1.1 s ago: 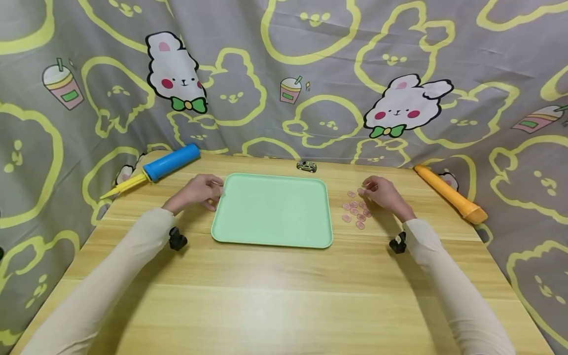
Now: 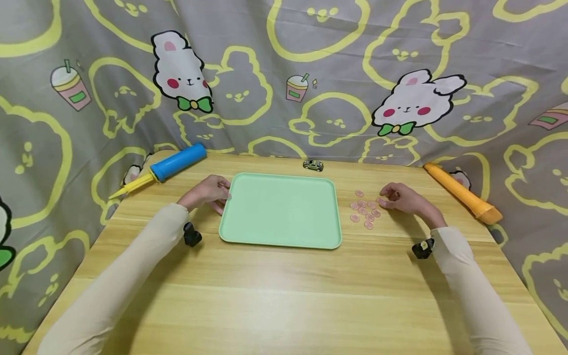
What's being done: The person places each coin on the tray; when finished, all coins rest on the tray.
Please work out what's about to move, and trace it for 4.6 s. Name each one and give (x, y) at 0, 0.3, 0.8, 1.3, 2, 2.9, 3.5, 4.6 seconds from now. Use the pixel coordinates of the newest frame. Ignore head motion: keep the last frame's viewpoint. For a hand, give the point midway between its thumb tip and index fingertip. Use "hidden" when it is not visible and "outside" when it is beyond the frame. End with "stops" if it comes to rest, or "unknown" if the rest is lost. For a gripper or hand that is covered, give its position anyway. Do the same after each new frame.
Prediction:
pink button-like coin: (379, 201) (379, 199) (378, 196) (351, 184) (287, 185) (273, 183) stops
right hand: (383, 200) (382, 198) (379, 196) (350, 177) (288, 181) (273, 186) (300, 176) (359, 188)

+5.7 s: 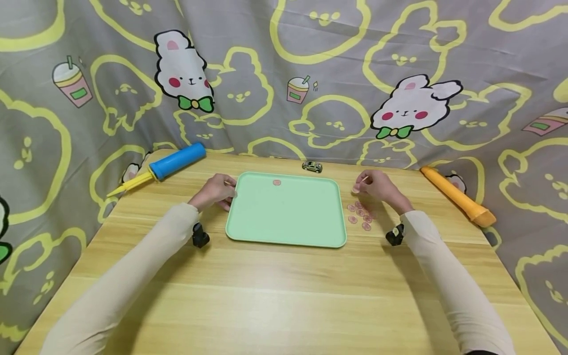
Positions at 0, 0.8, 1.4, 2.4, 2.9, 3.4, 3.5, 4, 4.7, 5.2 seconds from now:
pink button-like coin: (355, 190) (313, 189) (286, 188) (277, 189) stops
right hand: (359, 186) (314, 186) (288, 186) (279, 189) (280, 189) (290, 184) (293, 184) (313, 181) (348, 180) (363, 199)

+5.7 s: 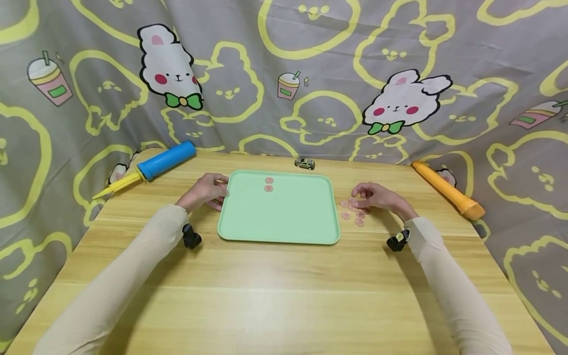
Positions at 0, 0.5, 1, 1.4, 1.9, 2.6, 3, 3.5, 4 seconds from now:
pink button-like coin: (352, 202) (352, 199) (345, 191) (331, 184) (299, 190) (271, 196) stops
right hand: (355, 201) (355, 201) (349, 188) (331, 183) (300, 190) (273, 195) stops

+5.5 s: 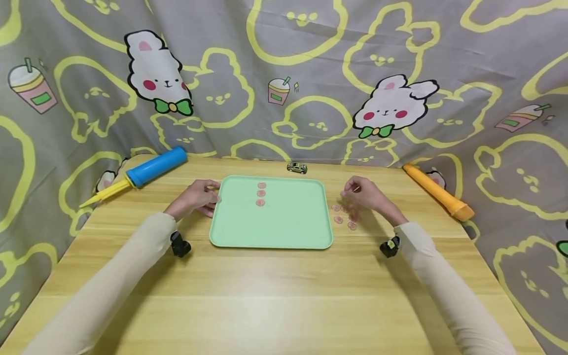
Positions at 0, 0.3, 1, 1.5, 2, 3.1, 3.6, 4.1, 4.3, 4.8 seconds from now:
pink button-like coin: (345, 210) (345, 210) (345, 209) (345, 208) (339, 203) (295, 200) (275, 205) (263, 210) stops
right hand: (345, 193) (347, 205) (345, 209) (346, 209) (341, 200) (295, 201) (275, 207) (264, 212) stops

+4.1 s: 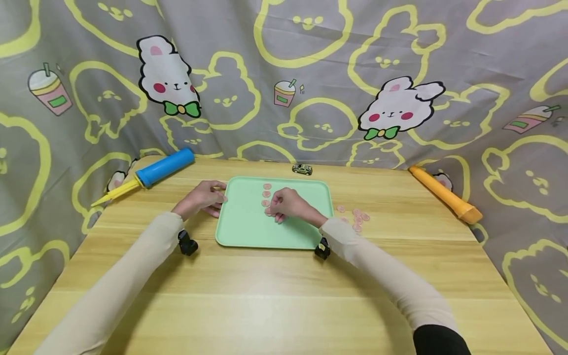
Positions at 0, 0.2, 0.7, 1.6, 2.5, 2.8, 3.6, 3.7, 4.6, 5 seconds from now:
pink button-like coin: (341, 208) (341, 208) (341, 208) (341, 208) (341, 208) (341, 208) (342, 208) (342, 208) (328, 204) (309, 208)
right hand: (270, 212) (268, 214) (268, 214) (295, 191) (341, 195) (342, 203) (343, 209) (343, 210) (328, 201) (311, 206)

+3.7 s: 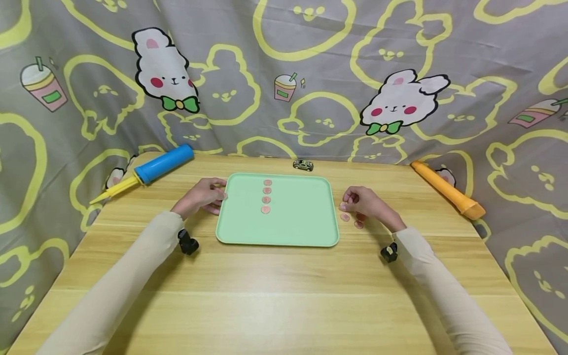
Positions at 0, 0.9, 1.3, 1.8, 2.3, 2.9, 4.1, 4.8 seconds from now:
pink button-like coin: (343, 205) (329, 201) (310, 205) (273, 213) (265, 219) stops
right hand: (344, 206) (330, 198) (312, 203) (274, 214) (266, 220) (268, 223) (347, 195) (344, 215)

